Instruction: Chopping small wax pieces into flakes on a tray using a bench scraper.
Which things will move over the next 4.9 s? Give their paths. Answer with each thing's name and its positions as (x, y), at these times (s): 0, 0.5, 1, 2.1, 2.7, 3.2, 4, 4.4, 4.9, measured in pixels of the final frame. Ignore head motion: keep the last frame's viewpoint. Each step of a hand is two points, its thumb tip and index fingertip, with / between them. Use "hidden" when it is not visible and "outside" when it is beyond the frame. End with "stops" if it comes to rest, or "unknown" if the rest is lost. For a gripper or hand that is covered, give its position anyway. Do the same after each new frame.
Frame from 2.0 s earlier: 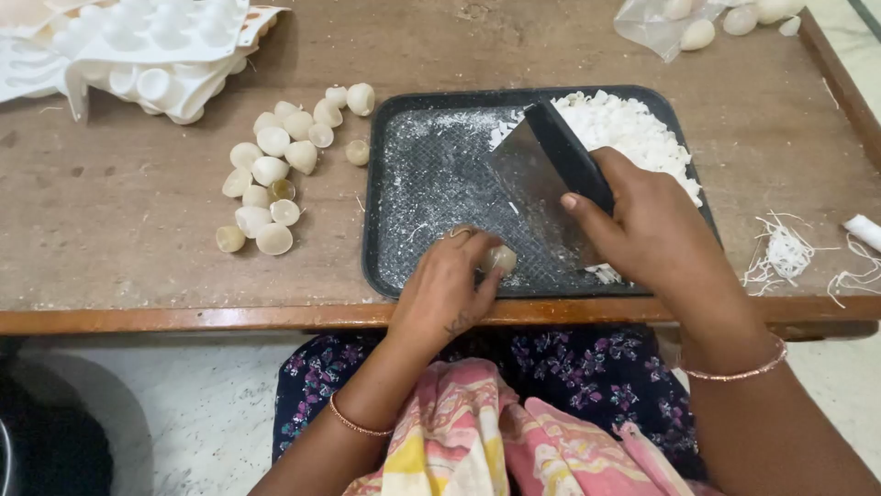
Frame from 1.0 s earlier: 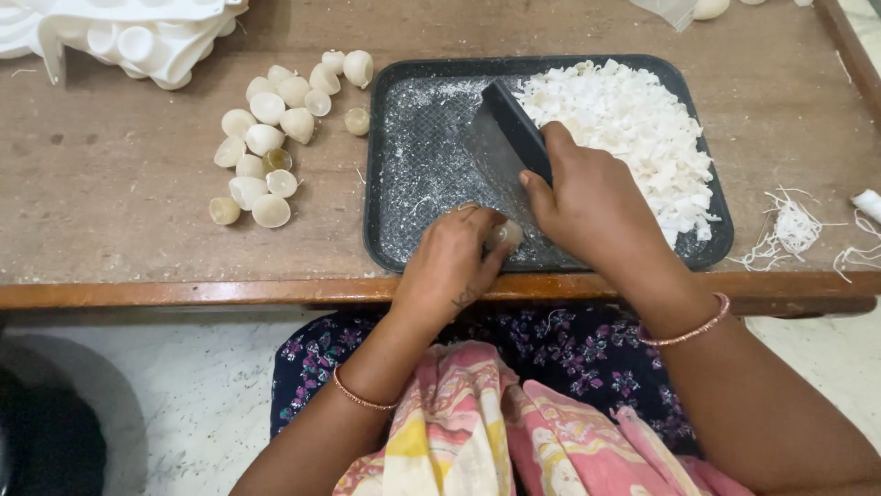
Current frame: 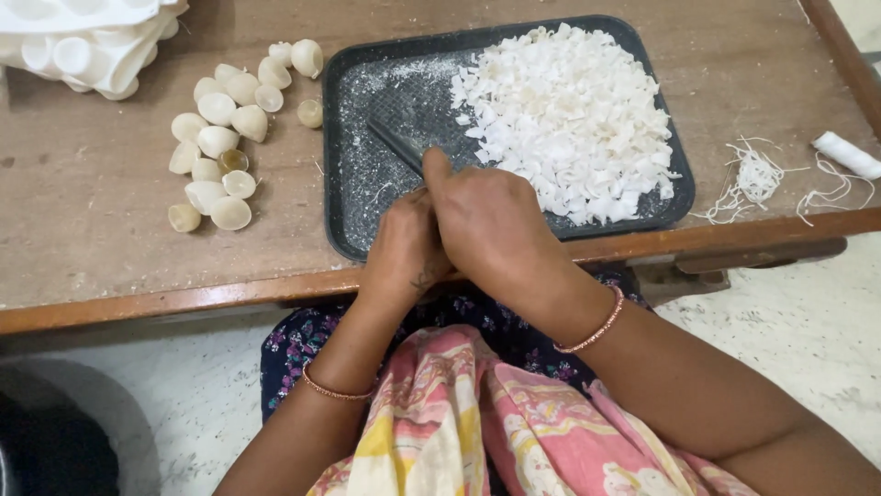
steel bench scraper with black handle: (403, 152) (399, 152) (434, 126) (561, 107) (459, 137) (433, 127) (480, 131) (475, 130) (453, 140)
left hand: (463, 237)/(451, 203) (458, 237)/(448, 201) (463, 229)/(452, 211) (468, 232)/(455, 213) (462, 231)/(449, 216) stops
right hand: (449, 205)/(446, 172) (449, 206)/(443, 177) (461, 165)/(477, 145) (574, 130)/(605, 110) (479, 167)/(502, 147) (453, 155)/(475, 127) (496, 151)/(520, 134) (490, 156)/(507, 135) (474, 173)/(497, 149)

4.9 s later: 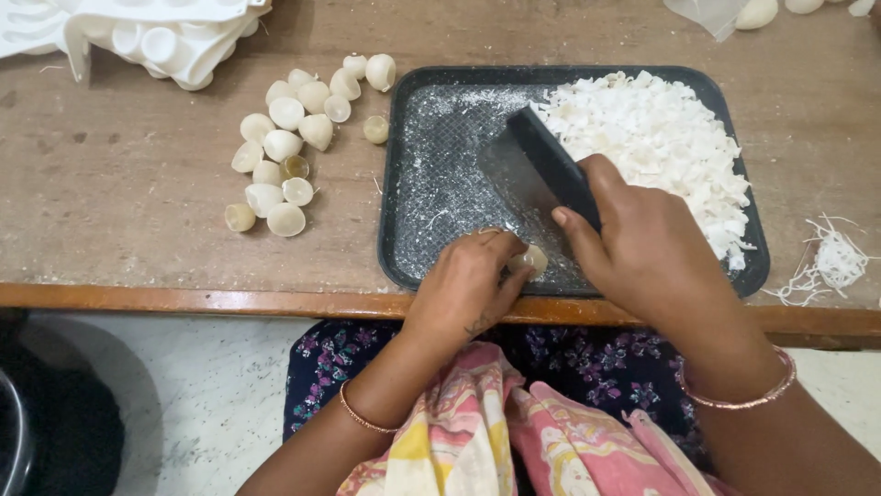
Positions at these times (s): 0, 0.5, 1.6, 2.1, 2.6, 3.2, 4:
steel bench scraper with black handle: (541, 176) (518, 157) (538, 161) (531, 178) (542, 163) (536, 163) (494, 176)
right hand: (561, 213)/(585, 190) (539, 188)/(565, 162) (553, 179)/(569, 154) (554, 208)/(577, 181) (553, 196)/(578, 166) (545, 186)/(561, 167) (519, 205)/(542, 178)

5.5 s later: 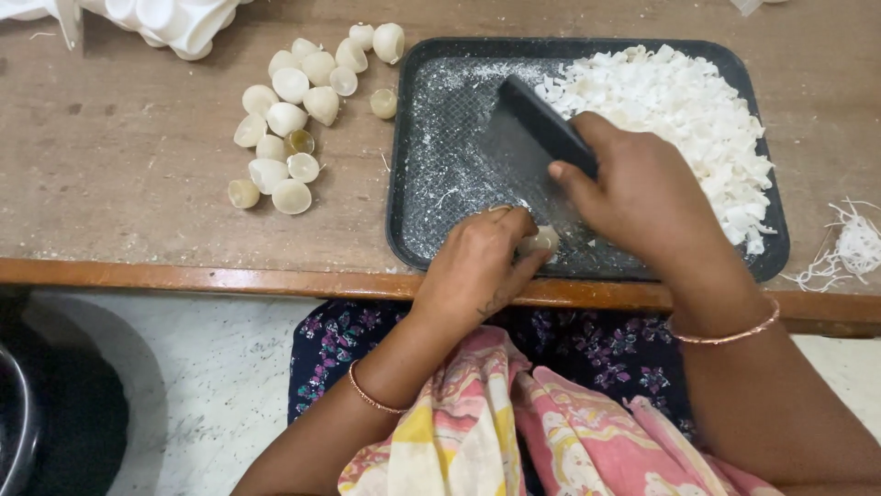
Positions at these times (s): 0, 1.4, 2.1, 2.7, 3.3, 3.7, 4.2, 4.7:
steel bench scraper with black handle: (537, 142) (542, 136) (597, 165) (611, 167) (623, 189) stops
right hand: (555, 177)/(574, 153) (557, 157)/(575, 140) (613, 169)/(645, 140) (629, 169)/(659, 133) (708, 236)/(723, 218) (718, 462)/(699, 455) unknown

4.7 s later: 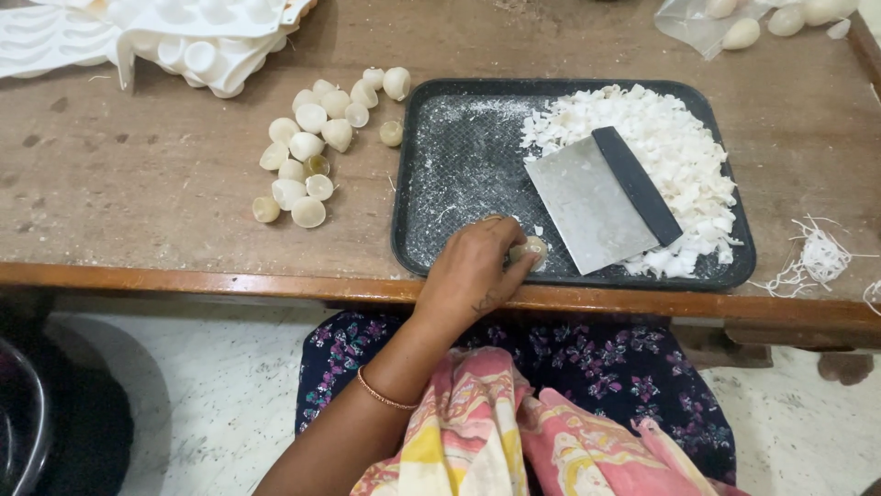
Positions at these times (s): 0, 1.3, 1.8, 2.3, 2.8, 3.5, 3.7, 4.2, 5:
steel bench scraper with black handle: (600, 200) (600, 200) (595, 198) (603, 165) (580, 166) (544, 169) (539, 167) (510, 161) (531, 179)
small translucent wax shell: (531, 251) (530, 251) (532, 250) (511, 222) (519, 236) (525, 249) stops
left hand: (534, 255)/(515, 249) (532, 257)/(513, 249) (531, 256)/(515, 245) (514, 233)/(498, 215) (518, 244)/(507, 227) (526, 254)/(514, 238) stops

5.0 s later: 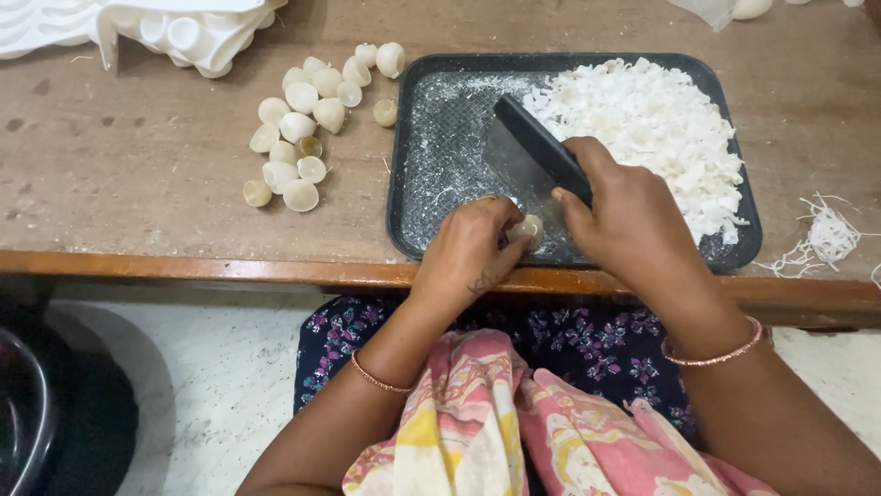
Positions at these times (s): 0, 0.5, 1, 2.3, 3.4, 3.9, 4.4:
steel bench scraper with black handle: (533, 158) (547, 150) (543, 155) (522, 157) (776, 63) hidden hidden
right hand: (562, 193)/(573, 148) (567, 187)/(582, 142) (571, 199)/(590, 150) (554, 199)/(568, 153) (827, 68)/(823, 67) unknown

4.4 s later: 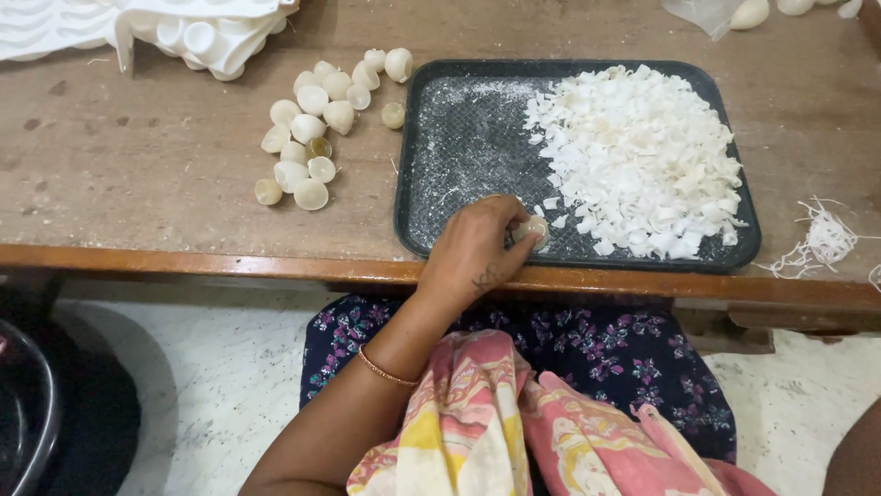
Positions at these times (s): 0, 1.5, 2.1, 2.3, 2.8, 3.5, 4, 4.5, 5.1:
steel bench scraper with black handle: hidden hidden (575, 159) (565, 157) (540, 140) (543, 149) (507, 155) (578, 140) (556, 141)
left hand: (536, 237)/(519, 226) (542, 239)/(523, 228) (540, 237)/(524, 227) (539, 238)/(522, 229) (534, 232)/(519, 227) (539, 231)/(526, 223) (536, 237)/(519, 231) (521, 239)/(531, 204) (528, 234)/(522, 226)
right hand: (864, 101)/(854, 94) (764, 155)/(829, 107) (595, 199)/(618, 157) (588, 199)/(608, 154) (568, 186)/(585, 140) (571, 196)/(588, 146) (540, 197)/(550, 161) (599, 157)/(616, 119) (576, 181)/(591, 139)

